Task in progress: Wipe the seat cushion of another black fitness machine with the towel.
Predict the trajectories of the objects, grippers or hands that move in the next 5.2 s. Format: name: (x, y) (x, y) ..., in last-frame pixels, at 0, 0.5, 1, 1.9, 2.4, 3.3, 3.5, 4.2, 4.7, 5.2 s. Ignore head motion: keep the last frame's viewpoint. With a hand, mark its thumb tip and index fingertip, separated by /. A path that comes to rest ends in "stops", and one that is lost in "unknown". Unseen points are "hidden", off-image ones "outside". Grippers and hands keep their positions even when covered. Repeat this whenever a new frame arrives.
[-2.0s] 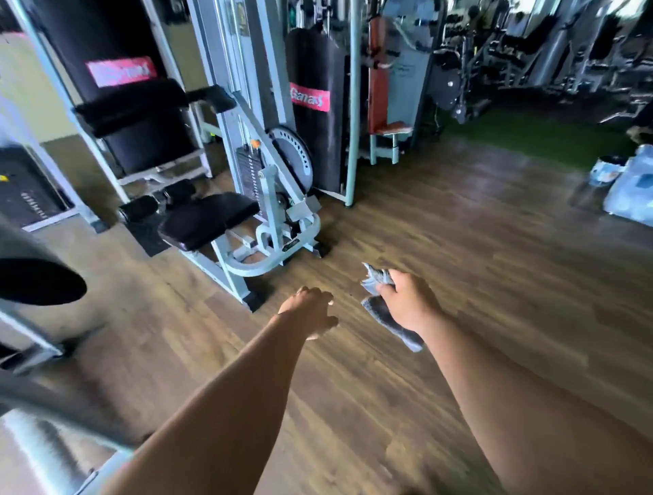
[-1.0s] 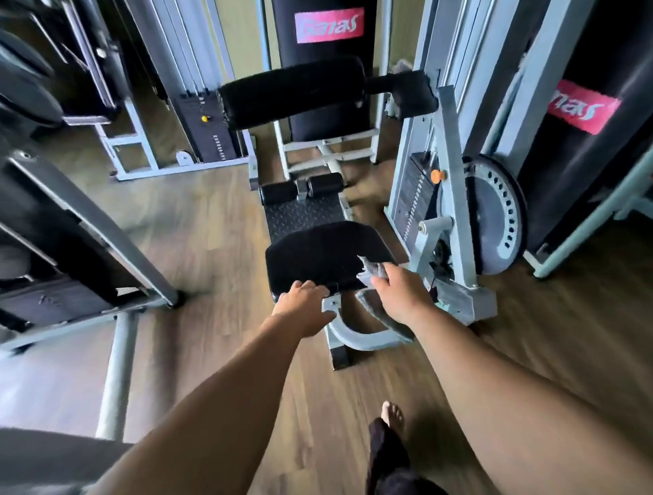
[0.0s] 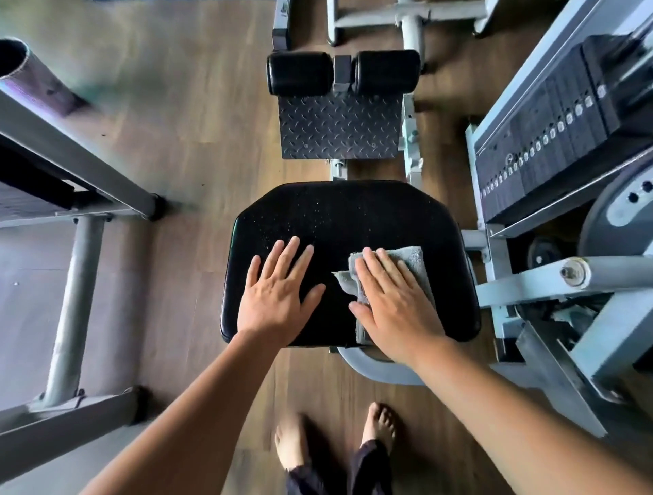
gray towel: (390, 286) (371, 268) (367, 258) (392, 208) (428, 227) (332, 263) (347, 199) (276, 241) (261, 216) (264, 238)
left hand: (320, 282)/(306, 244) (319, 283)/(305, 246) (319, 284)/(305, 247) (318, 284)/(304, 247) (319, 284)/(305, 247) (273, 293)/(264, 258) (263, 296)/(253, 262) (243, 313)/(233, 274) (236, 326)/(224, 287) (237, 339)/(218, 295)
right hand: (355, 303)/(363, 261) (352, 284)/(355, 245) (344, 270)/(351, 231) (363, 208)/(379, 178) (404, 226)/(416, 194) (317, 262)/(318, 224) (315, 198)/(330, 171) (248, 253)/(257, 214) (232, 237)/(237, 204) (232, 249)/(240, 211)

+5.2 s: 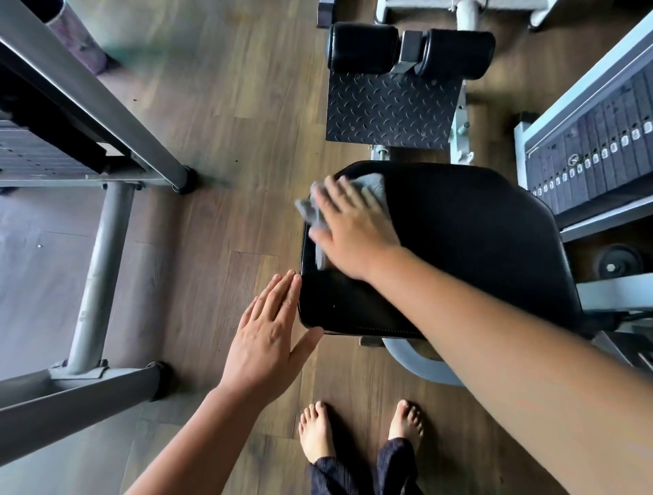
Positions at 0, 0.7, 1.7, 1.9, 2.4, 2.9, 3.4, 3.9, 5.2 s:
gray towel: (345, 216) (381, 294) (330, 277) (342, 202) (388, 186) (359, 206) (381, 245) (344, 239) (460, 293)
right hand: (312, 225)/(320, 185) (373, 293)/(373, 246) (301, 268)/(309, 225) (310, 208)/(322, 174) (363, 183)/(371, 154) (348, 204)/(351, 170) (360, 256)/(360, 216) (311, 236)/(319, 200) (435, 309)/(434, 261)

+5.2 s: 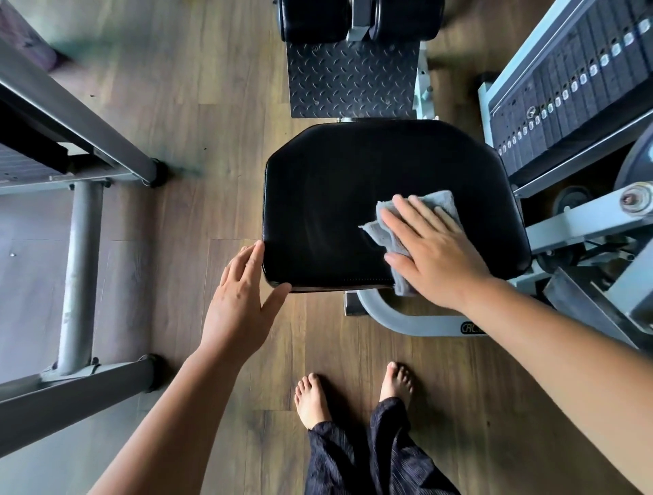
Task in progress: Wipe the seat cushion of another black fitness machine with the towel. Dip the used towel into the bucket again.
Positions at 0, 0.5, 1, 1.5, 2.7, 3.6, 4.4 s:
gray towel: (413, 237) (473, 223) (394, 174) (344, 147) (287, 237) outside hidden
left hand: (284, 282)/(256, 239) (284, 283)/(258, 239) (284, 281)/(257, 239) (284, 279)/(257, 237) (271, 289)/(245, 240) outside unknown
right hand: (391, 254)/(389, 211) (450, 231)/(451, 191) (364, 180)/(375, 144) (310, 157)/(319, 125) (295, 235)/(277, 215) outside/(59, 464) unknown

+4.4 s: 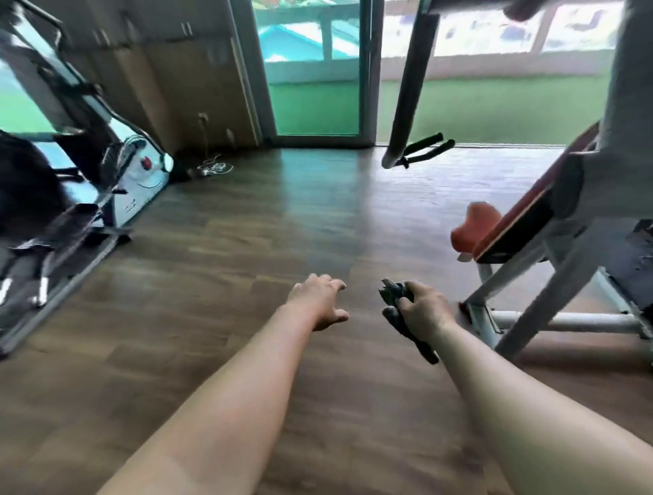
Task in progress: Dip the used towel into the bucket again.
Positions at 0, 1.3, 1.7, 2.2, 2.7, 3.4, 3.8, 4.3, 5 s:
gray towel: (402, 317) (298, 135) (340, 113) (395, 90) (468, 84) (573, 70) (637, 76) outside outside
left hand: (350, 313)/(344, 283) (275, 140)/(277, 134) (318, 114)/(320, 110) (376, 94)/(382, 90) (451, 83)/(459, 80) (555, 72)/(566, 70) (617, 75)/(630, 73) outside outside
right hand: (404, 298)/(398, 294) (300, 126)/(297, 125) (344, 103)/(342, 104) (398, 83)/(399, 84) (475, 74)/(477, 75) (580, 64)/(580, 67) (646, 71)/(643, 74) outside outside

